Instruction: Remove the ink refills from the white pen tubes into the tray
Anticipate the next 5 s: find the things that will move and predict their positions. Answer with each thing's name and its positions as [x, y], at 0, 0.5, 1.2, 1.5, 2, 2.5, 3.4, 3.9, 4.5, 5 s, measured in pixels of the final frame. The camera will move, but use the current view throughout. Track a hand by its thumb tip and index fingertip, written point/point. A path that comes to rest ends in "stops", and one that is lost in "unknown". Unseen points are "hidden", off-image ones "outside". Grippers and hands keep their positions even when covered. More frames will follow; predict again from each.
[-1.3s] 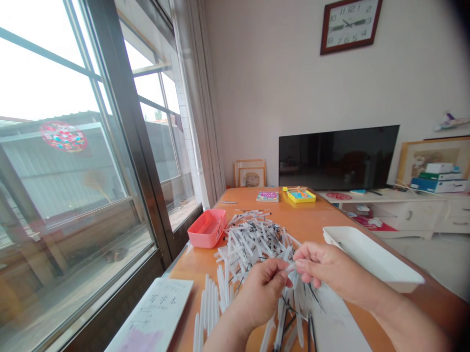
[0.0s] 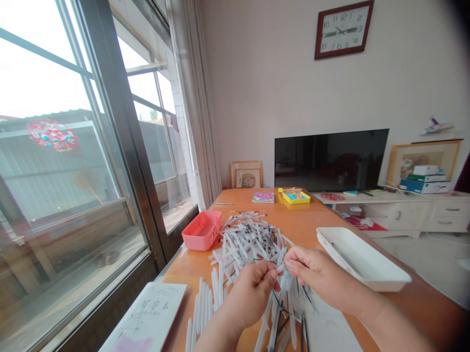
translucent white pen: [281, 268] [280, 264] [281, 266] [281, 266] [280, 266] [280, 266] hidden hidden [362, 244] [347, 254]
left hand: [278, 271]/[282, 285] [277, 272]/[279, 283] [279, 274]/[280, 277] [277, 274]/[280, 278] [276, 275]/[279, 278] [275, 273]/[280, 280] [253, 251]/[248, 241] stops
right hand: [288, 262]/[292, 275] [287, 252]/[294, 272] [286, 256]/[298, 276] [285, 258]/[297, 277] stops

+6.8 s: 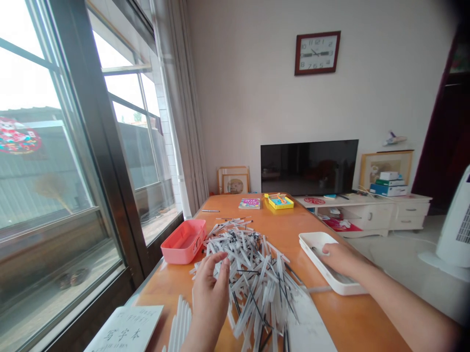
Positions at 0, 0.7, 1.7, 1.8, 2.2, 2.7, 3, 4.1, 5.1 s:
thin black ink refill: hidden hidden [295, 283] [296, 287] [301, 290] [308, 280] [304, 271] [288, 290] hidden
translucent white pen tube: hidden hidden hidden hidden [220, 276] [217, 267] [261, 280] [274, 301] [212, 271]
left hand: [229, 261]/[227, 258] [208, 259]/[206, 254] [233, 292]/[235, 284] [231, 291]/[234, 285] [230, 272]/[229, 274] [219, 256]/[218, 258] [262, 282]/[266, 279] [279, 302]/[287, 308] [207, 252]/[222, 264]

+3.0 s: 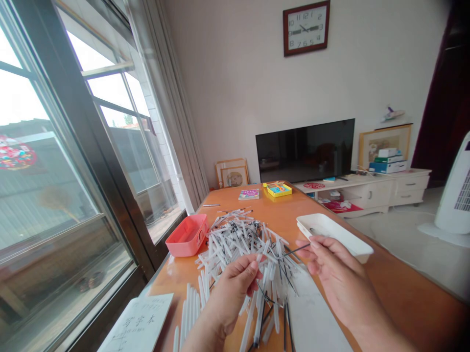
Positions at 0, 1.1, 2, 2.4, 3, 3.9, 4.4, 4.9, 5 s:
thin black ink refill: [297, 249] [282, 267] hidden hidden hidden hidden hidden hidden hidden
translucent white pen tube: [258, 261] [270, 277] [213, 259] [209, 261] [213, 265] [257, 274] [260, 275] stops
left hand: [258, 262]/[263, 260] [274, 277]/[283, 283] [207, 242]/[222, 252] [206, 246]/[218, 259] [210, 248]/[222, 263] [254, 270]/[266, 289] [256, 272]/[265, 292] stops
right hand: [315, 243]/[311, 243] [292, 257]/[289, 264] [256, 243]/[254, 246] [238, 230]/[240, 231] [228, 231]/[231, 229] [270, 259]/[267, 263] [267, 268]/[266, 270] [267, 273]/[265, 279] [267, 274]/[264, 279]

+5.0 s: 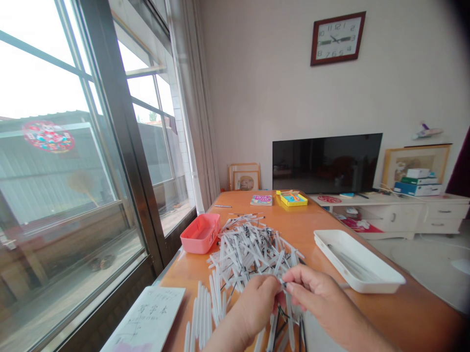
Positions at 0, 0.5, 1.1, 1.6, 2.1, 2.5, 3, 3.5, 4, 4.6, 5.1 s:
translucent white pen tube: [281, 286] [284, 288] [285, 289] [286, 288] [287, 286] [287, 283] [289, 283] [275, 273] [234, 251] [242, 260] [258, 268]
left hand: [277, 284]/[285, 306] [280, 284]/[285, 303] [285, 287]/[287, 302] [286, 288]/[289, 302] [285, 289]/[288, 303] [286, 286]/[288, 298] [289, 287]/[290, 301] [275, 278]/[277, 278] [240, 250]/[238, 248] [244, 252]/[245, 255] [254, 255]/[253, 255]
right hand: [288, 284]/[284, 290] [288, 282]/[290, 295] [288, 282]/[297, 299] [291, 278]/[302, 301] [292, 278]/[301, 300] [289, 277]/[298, 295] [291, 276]/[299, 293] [294, 262]/[300, 283] [271, 251]/[272, 251] [274, 253]/[274, 258] [280, 281]/[276, 274]

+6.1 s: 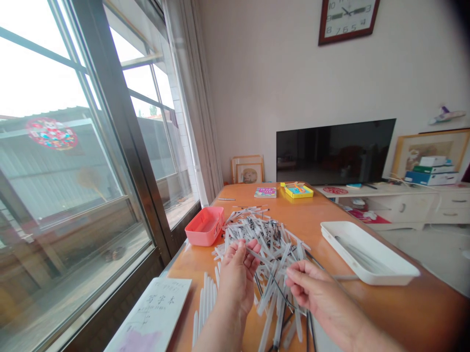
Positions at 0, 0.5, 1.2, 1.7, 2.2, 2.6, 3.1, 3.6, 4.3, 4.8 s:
translucent white pen tube: [257, 256] [264, 260] [272, 260] [275, 261] [276, 261] [291, 260] [309, 247] [355, 252] hidden hidden
left hand: [247, 242]/[243, 244] [249, 242]/[246, 246] [258, 245]/[255, 251] [261, 248]/[258, 253] [266, 249]/[265, 247] [293, 270]/[299, 257] [300, 272]/[293, 251] [281, 258]/[276, 251] [275, 252]/[270, 248] [255, 242]/[255, 240]
right hand: [289, 270]/[290, 275] [286, 270]/[284, 274] [287, 265]/[281, 270] [288, 265]/[281, 270] [286, 264]/[279, 264] [303, 255]/[299, 267] [312, 236]/[310, 244] [348, 236]/[350, 239] [346, 263]/[360, 275] [337, 262]/[345, 272]

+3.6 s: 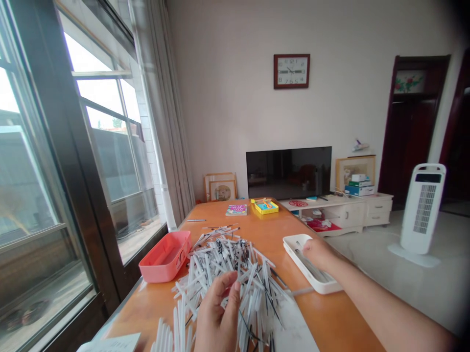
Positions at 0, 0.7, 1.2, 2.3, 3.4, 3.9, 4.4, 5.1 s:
left hand: [241, 287]/[238, 278] [235, 282]/[233, 276] [215, 273]/[217, 270] [205, 273]/[205, 273] [251, 330]/[250, 313] [220, 314]/[231, 304] [237, 321]/[241, 316] [225, 315]/[231, 308]
right hand: [305, 251]/[306, 254] [304, 278]/[316, 289] [295, 279]/[302, 289] [276, 301]/[275, 304] [269, 305]/[258, 292] [270, 305]/[261, 301] [270, 313]/[264, 318] [267, 313]/[264, 321]

